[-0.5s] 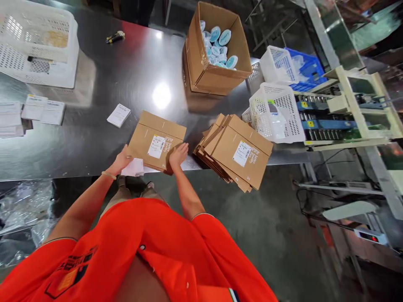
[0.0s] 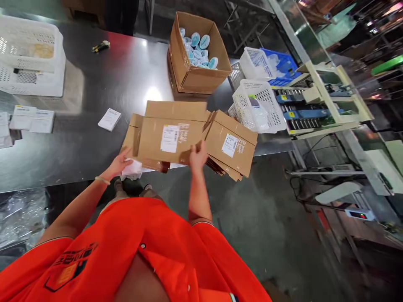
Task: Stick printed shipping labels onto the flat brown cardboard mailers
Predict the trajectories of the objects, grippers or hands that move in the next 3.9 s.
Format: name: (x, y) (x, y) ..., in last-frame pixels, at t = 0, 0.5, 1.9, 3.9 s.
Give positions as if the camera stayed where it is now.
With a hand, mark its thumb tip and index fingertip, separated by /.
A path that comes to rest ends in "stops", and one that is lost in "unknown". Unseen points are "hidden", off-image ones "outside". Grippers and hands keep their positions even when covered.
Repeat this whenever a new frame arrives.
flat brown cardboard mailer: (172, 132) (233, 145) stops
strip of shipping labels: (135, 166) (144, 162) (141, 159) (145, 162)

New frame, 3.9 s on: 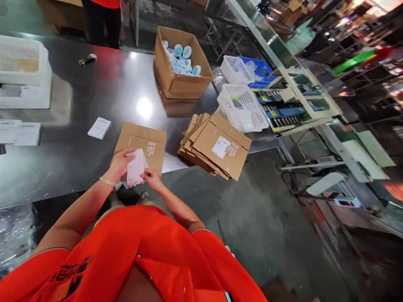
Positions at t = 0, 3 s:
left hand: (138, 152)/(135, 150) (138, 164)/(138, 156)

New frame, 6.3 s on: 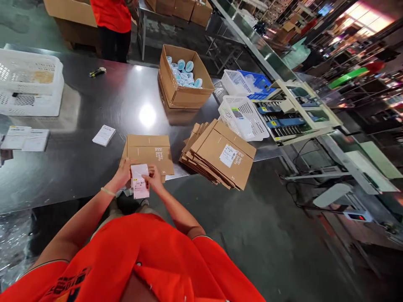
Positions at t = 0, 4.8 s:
strip of shipping labels: (140, 180) (127, 192)
left hand: (137, 158)/(138, 160) (127, 183)/(126, 181)
right hand: (139, 174)/(145, 172) (151, 161)/(153, 156)

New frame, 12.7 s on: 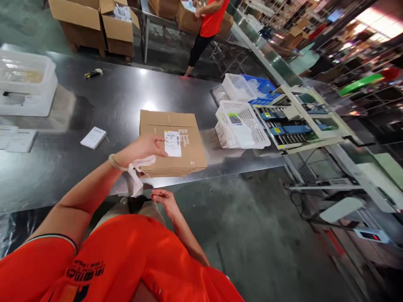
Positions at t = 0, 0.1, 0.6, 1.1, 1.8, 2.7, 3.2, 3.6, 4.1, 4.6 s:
strip of shipping labels: (137, 172) (132, 175) (114, 217) (130, 223) (92, 271) (94, 251) (98, 256) (121, 257) (116, 242) (97, 263)
left hand: (167, 154)/(166, 143) (153, 153)/(154, 141) (113, 222)/(114, 175) (124, 246)/(118, 243) (111, 251)/(93, 260) (110, 243)/(102, 241) (79, 272)/(89, 246) (117, 256)/(115, 241) (109, 253)/(109, 239) (108, 253)/(103, 247)
right hand: (152, 196)/(154, 193) (146, 197)/(148, 189) (133, 209)/(132, 195) (169, 191)/(166, 183) (101, 264)/(127, 235) (114, 236)/(131, 227) (126, 246)/(138, 228) (114, 244)/(131, 231) (140, 224)/(144, 217) (101, 252)/(120, 238)

